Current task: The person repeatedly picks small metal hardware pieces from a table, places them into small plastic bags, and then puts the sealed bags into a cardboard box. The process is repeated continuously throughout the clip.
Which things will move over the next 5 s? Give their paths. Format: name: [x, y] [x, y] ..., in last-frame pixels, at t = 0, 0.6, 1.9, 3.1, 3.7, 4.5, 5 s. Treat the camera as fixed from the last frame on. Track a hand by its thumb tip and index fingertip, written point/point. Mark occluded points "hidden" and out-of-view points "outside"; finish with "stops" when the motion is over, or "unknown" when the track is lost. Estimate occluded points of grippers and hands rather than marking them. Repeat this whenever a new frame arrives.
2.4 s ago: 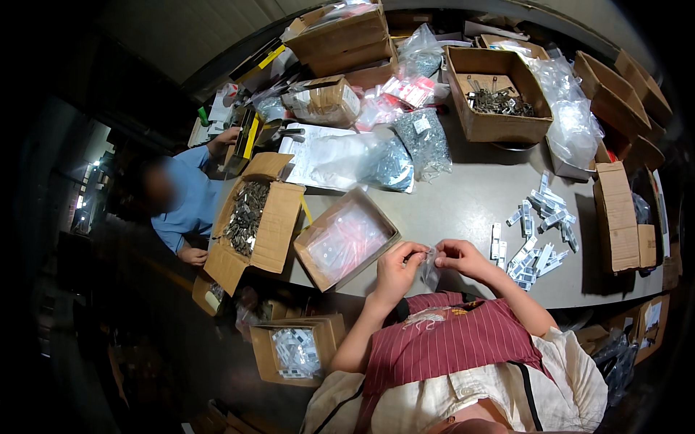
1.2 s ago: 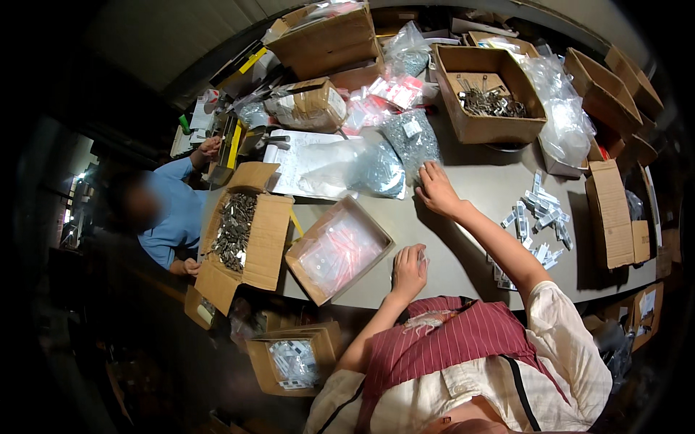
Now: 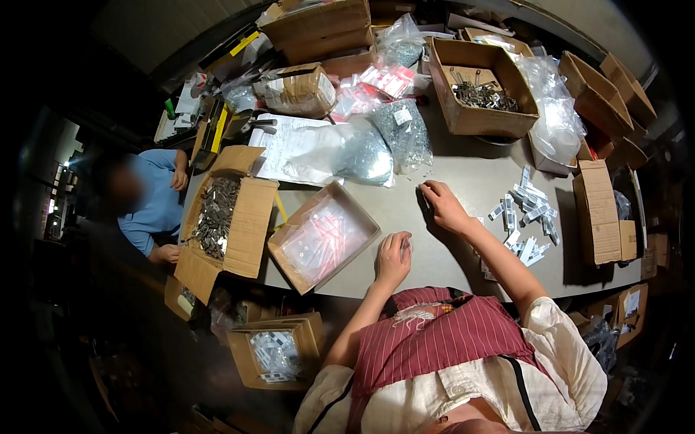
small clear zip bag: [406, 247] [405, 247] [422, 240] [418, 252] [416, 249] [406, 255] [412, 259]
slotted silver metal plate: hidden hidden hidden [468, 241] [419, 276] [418, 254] [427, 260]
slotted silver metal plate: [493, 259] [493, 259] [493, 259] [493, 259] [449, 239] [454, 248] [468, 251]
left hand: [408, 246]/[407, 236] [409, 246]/[408, 237] [432, 243]/[431, 230] [428, 255]/[425, 242] [427, 250]/[421, 243] [425, 252]/[415, 256] [431, 254]/[426, 261]
right hand: [436, 207]/[422, 186] [440, 221]/[428, 212] [435, 222]/[445, 218] [466, 259]/[472, 218] [443, 253]/[445, 234] [443, 252]/[438, 244] [444, 234]/[447, 245]

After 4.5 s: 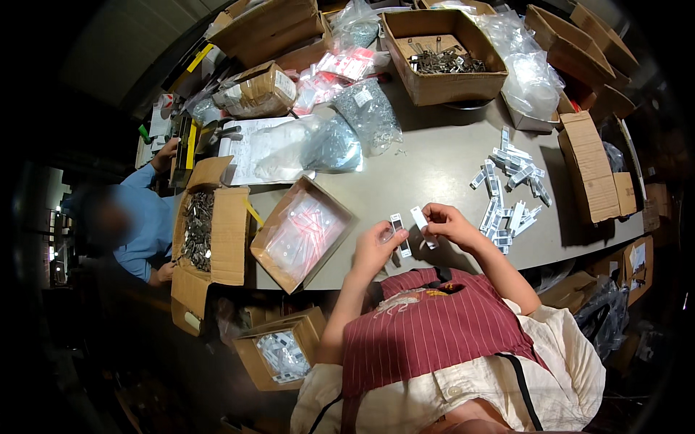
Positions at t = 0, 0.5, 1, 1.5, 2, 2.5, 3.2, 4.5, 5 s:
small clear zip bag: [388, 239] [393, 242] [400, 246] [401, 245] [414, 243] [418, 254] [411, 249] [394, 233] [331, 297]
slotted silver metal plate: [401, 235] [409, 241] [417, 246] [421, 245] [427, 207] [414, 224] [403, 245] hidden hidden
slotted silver metal plate: [424, 228] [433, 230] [434, 237] [428, 238] [441, 205] [428, 220] [417, 243] hidden hidden
left hand: [405, 232]/[397, 238] [412, 235]/[408, 242] [419, 237]/[418, 242] [419, 238]/[419, 239] [434, 253]/[430, 232] [436, 249]/[437, 228] [412, 231]/[422, 220] [388, 231]/[384, 228] [316, 301]/[314, 300]
right hand: [425, 230]/[420, 222] [422, 212]/[427, 222] [416, 222]/[419, 226] [411, 225]/[415, 231] [429, 191]/[427, 192] [418, 209]/[416, 205] [409, 215]/[406, 209] [403, 232]/[401, 221] [355, 293]/[347, 284]

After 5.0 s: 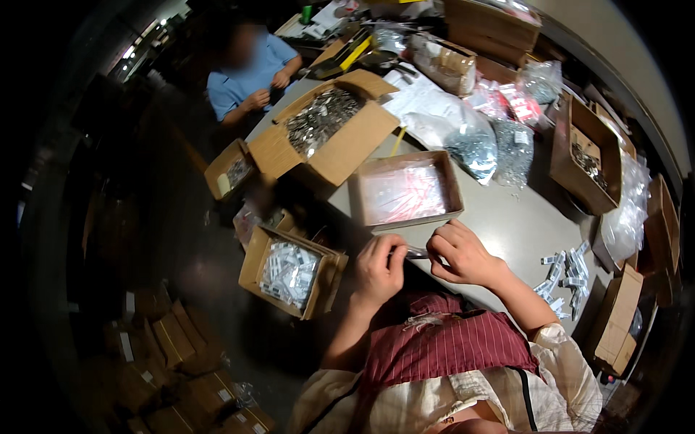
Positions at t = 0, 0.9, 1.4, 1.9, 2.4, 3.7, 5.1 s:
small clear zip bag: hidden [405, 204] [460, 265] [482, 283] [493, 270] [482, 242] [494, 249]
left hand: [402, 246]/[402, 245] [361, 245]/[369, 242] [454, 252]/[457, 250] [486, 258]/[481, 259] [500, 264]/[487, 259] [481, 244]/[485, 237] [500, 258]/[499, 247]
right hand: [433, 264]/[437, 252] [415, 203]/[408, 197] [462, 259]/[463, 250] [486, 279]/[486, 280] [506, 278]/[513, 265] [505, 236]/[508, 231] [514, 244]/[522, 241]

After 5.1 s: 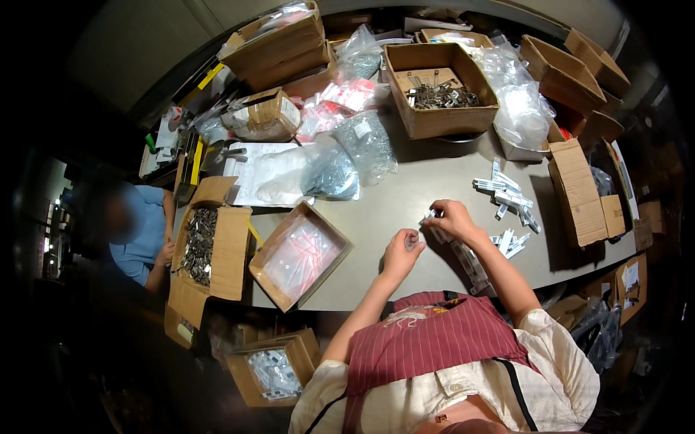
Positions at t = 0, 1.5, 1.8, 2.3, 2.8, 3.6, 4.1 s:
small clear zip bag: [412, 241] [404, 250] [408, 244] [421, 268] [411, 270] [404, 267] [406, 235]
slotted silver metal plate: [433, 227] [420, 250] [424, 241] [425, 236] [404, 241] [399, 265] [402, 234]
slotted silver metal plate: [443, 229] [432, 246] [433, 238] [436, 236] [415, 240] [411, 264] [412, 234]
left hand: [422, 244]/[414, 235] [420, 245]/[422, 244] [427, 248]/[425, 243] [442, 260]/[444, 253] [418, 238]/[420, 242] [416, 259]/[428, 237] [395, 227]/[398, 221]
right hand: [426, 222]/[433, 212] [412, 233]/[417, 231] [415, 220]/[419, 220] [423, 225]/[429, 216] [414, 217]/[413, 210] [417, 253]/[406, 246] [414, 226]/[418, 218]

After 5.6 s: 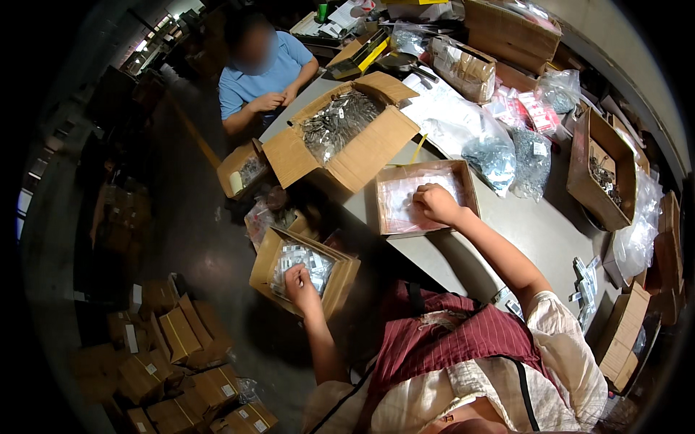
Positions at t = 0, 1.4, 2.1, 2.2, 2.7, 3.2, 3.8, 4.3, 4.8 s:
small clear zip bag: [416, 202] [499, 279] [502, 256] [502, 258] [494, 251] [475, 255] [478, 265] stops
bunch of small screws: hidden hidden hidden hidden [520, 193] [521, 217] [523, 231] [523, 237] [523, 237]
left hand: [303, 269]/[301, 266] [500, 250]/[494, 252] [503, 261]/[498, 250] [502, 259]/[505, 244] [493, 252]/[497, 241] [473, 259]/[478, 249] [480, 267]/[483, 259] stops
right hand: [424, 206]/[416, 201] [509, 276]/[510, 254] [521, 276]/[519, 256] [516, 279]/[510, 258] [523, 209]/[521, 191] [523, 240]/[520, 222] [525, 242]/[526, 228] [526, 246]/[525, 237] [526, 249]/[523, 235]

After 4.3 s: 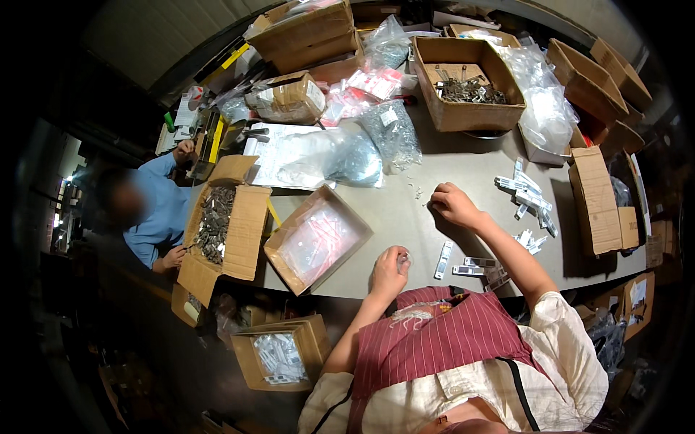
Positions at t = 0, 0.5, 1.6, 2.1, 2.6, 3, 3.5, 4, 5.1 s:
small clear zip bag: [402, 261] [403, 260] [412, 243] [424, 231] [413, 229] [401, 243] [397, 239] [416, 239] [420, 244]
slotted silver metal plate: [480, 261] [480, 261] [480, 261] [480, 261] [480, 261] [480, 261] [480, 261] [480, 261] [447, 253]
bunch of small screws: [430, 202] [431, 202] [430, 199] [422, 224] [418, 243] [415, 257] [404, 260] hidden hidden
left hand: [406, 262]/[404, 254] [406, 258]/[405, 252] [419, 248]/[413, 235] [435, 238]/[431, 222] [426, 235]/[421, 218] [402, 227]/[408, 216] [389, 230]/[409, 217] [427, 249]/[426, 230] [434, 245]/[426, 239]
right hand: [439, 207]/[433, 200] [442, 209]/[430, 199] [436, 205]/[435, 201] [433, 223]/[426, 223] [428, 201]/[437, 195] [429, 204]/[432, 200] [437, 210]/[439, 205] [422, 227]/[419, 221] [442, 256]/[440, 245]

